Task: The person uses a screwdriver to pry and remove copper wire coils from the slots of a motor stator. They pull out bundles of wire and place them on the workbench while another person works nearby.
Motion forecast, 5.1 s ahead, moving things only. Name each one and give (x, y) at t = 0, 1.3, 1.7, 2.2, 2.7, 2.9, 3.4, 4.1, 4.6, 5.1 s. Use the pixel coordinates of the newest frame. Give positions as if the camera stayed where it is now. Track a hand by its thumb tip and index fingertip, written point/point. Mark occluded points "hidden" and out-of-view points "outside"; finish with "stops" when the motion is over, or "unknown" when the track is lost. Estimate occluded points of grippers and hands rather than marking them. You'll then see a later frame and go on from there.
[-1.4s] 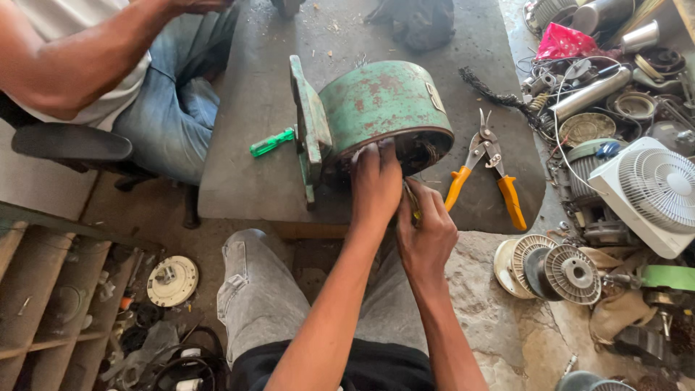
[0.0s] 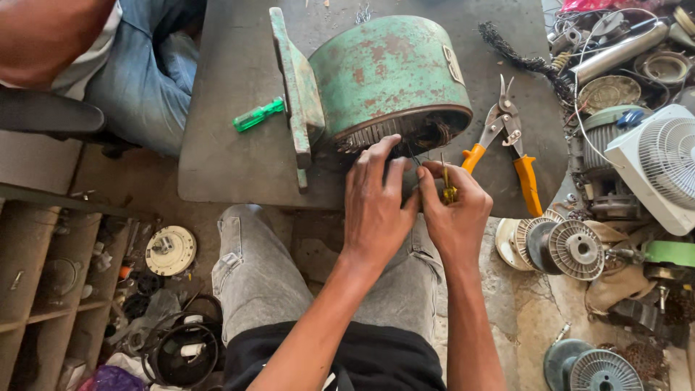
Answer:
small yellow screwdriver: (447, 189) (440, 182) (437, 182) (452, 186) (428, 166) (434, 165) (433, 161) (454, 189) (440, 183) (433, 182)
left hand: (413, 186)/(403, 160) (401, 163)/(405, 156) (398, 155)/(401, 146) (410, 164)/(411, 149) (400, 172)/(403, 156) (399, 174)/(399, 155) (402, 173)/(399, 156) (403, 175)/(405, 146) stops
right hand: (425, 169)/(430, 163) (422, 164)/(424, 171) (422, 162)/(426, 178) (427, 171)/(439, 164) (419, 155)/(423, 155) (421, 153)/(417, 154) (420, 153)/(406, 161) (428, 173)/(447, 168) (433, 178)/(433, 165) (421, 183)/(418, 172)

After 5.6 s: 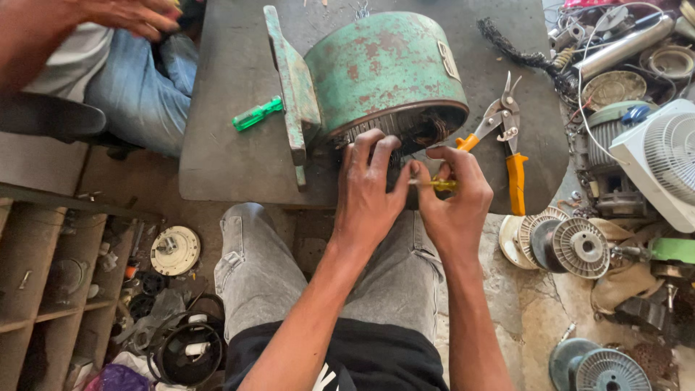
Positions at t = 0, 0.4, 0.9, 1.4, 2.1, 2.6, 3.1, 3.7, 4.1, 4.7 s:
small yellow screwdriver: (437, 184) (416, 182) (416, 168) (426, 163) (427, 155) (454, 175) (446, 165) (426, 193) (425, 179) (428, 169)
left hand: (407, 167)/(394, 139) (392, 155)/(390, 151) (393, 137)/(391, 135) (391, 123)/(389, 111) (396, 92)/(385, 84) (411, 160)/(405, 130) (417, 171)/(403, 143) (399, 131)/(393, 121) (392, 135)/(395, 127) (400, 115)/(394, 108)
right hand: (417, 165)/(431, 153) (405, 166)/(415, 145) (408, 156)/(415, 150) (421, 165)/(431, 146) (423, 156)/(428, 144) (429, 160)/(434, 154) (421, 149)/(420, 146) (413, 167)/(418, 150) (422, 168)/(418, 141) (423, 167)/(425, 157)

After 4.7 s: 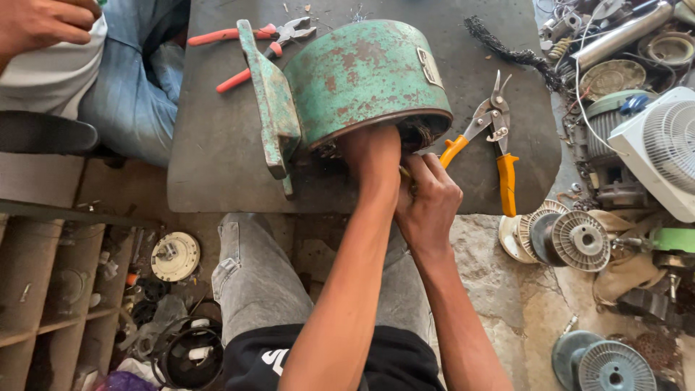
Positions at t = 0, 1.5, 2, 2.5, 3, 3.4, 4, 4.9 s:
small yellow screwdriver: (406, 174) (407, 206) (415, 195) (404, 199) (416, 201) (399, 210) (412, 185) (414, 196)
left hand: (379, 119)/(373, 112) (372, 137)/(370, 127) (363, 170)/(363, 133) (381, 173)/(379, 145) (380, 170)/(381, 152) (379, 173)/(381, 160) (369, 172)/(363, 147) (355, 140)/(358, 129)
right hand: (401, 172)/(403, 162) (388, 190)/(395, 166) (397, 175)/(402, 167) (390, 176)/(394, 171) (395, 178)/(402, 175) (389, 194)/(392, 180) (386, 163)/(390, 165) (395, 178)/(412, 169)

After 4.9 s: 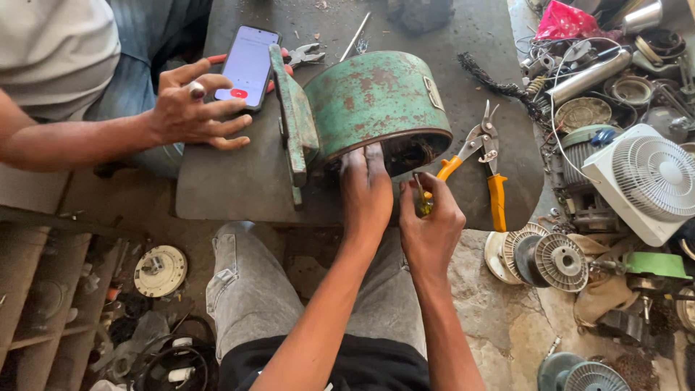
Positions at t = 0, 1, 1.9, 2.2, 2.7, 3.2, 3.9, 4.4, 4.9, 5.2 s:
small yellow screwdriver: (424, 200) (401, 208) (456, 176) (453, 178) (491, 135) (531, 90) hidden hidden hidden hidden
dark wire bundle with frayed ends: hidden hidden hidden hidden outside outside (193, 197) (269, 259) (266, 273) (271, 279)
twisted dark wire bundle: (498, 89) (498, 89) (498, 89) (498, 89) (498, 89) (508, 57) (419, 61) stops
left hand: (372, 147)/(373, 138) (301, 226)/(310, 219) (389, 84)/(414, 59) (394, 96)/(392, 97) outside outside (231, 224)/(247, 200) (235, 335)/(292, 290) (192, 270)/(189, 224) (203, 231)/(250, 216)
right hand: (407, 183)/(422, 176) (380, 187)/(397, 188) (452, 168)/(449, 171) (449, 169)/(448, 170) (441, 175)/(441, 176) (525, 83)/(531, 72) (417, 92)/(419, 66) (302, 327)/(309, 252) (295, 301)/(287, 288) (307, 312)/(300, 292)

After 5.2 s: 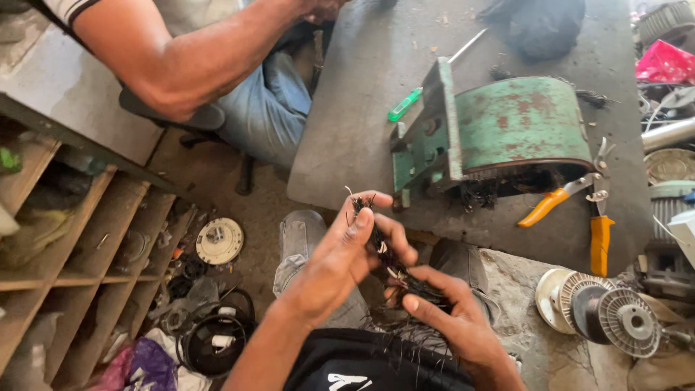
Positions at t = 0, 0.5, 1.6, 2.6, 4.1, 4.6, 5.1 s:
dark wire bundle with frayed ends: (389, 266) (435, 283) (392, 238) (383, 228) (329, 238) (345, 258) (332, 251)
left hand: (363, 210)/(391, 204) (364, 184)/(394, 189) (371, 187)/(371, 253) (359, 203)/(383, 221) (341, 204)/(345, 249) (364, 200)/(370, 257) (369, 213)/(354, 272)
right hand: (406, 304)/(395, 284) (459, 351)/(412, 366) (400, 311)/(415, 271) (417, 294)/(421, 272) (410, 299)/(463, 255) (399, 236)/(415, 245) (371, 353)/(390, 338)

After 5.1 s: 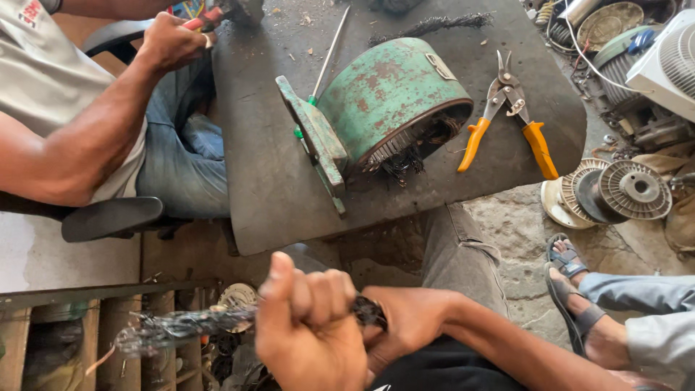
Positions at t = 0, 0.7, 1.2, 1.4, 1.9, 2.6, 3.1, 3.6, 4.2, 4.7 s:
small yellow screwdriver: hidden hidden hidden hidden (455, 95) (455, 95) (455, 95) (496, 122) (551, 158) (469, 188)
dark wire bundle with frayed ends: (244, 320) (314, 353) (550, 194) (574, 59) (454, 44) stops
left hand: (271, 263)/(288, 321) (369, 359)/(370, 363) (365, 281)/(370, 229) (388, 276)/(393, 249) (459, 266)/(461, 263) (516, 279)/(508, 257) (535, 243)/(546, 202) (392, 221)/(360, 191) (415, 208)/(390, 178) (429, 183)/(410, 153)
right hand: (362, 374)/(377, 347) (419, 374)/(422, 363) (490, 207)/(497, 195) (541, 106)/(547, 94) (497, 79)/(496, 28) (519, 159)/(515, 150) (621, 224)/(568, 180) (454, 113)/(445, 82) (543, 180)/(544, 165) (464, 195)/(469, 179)

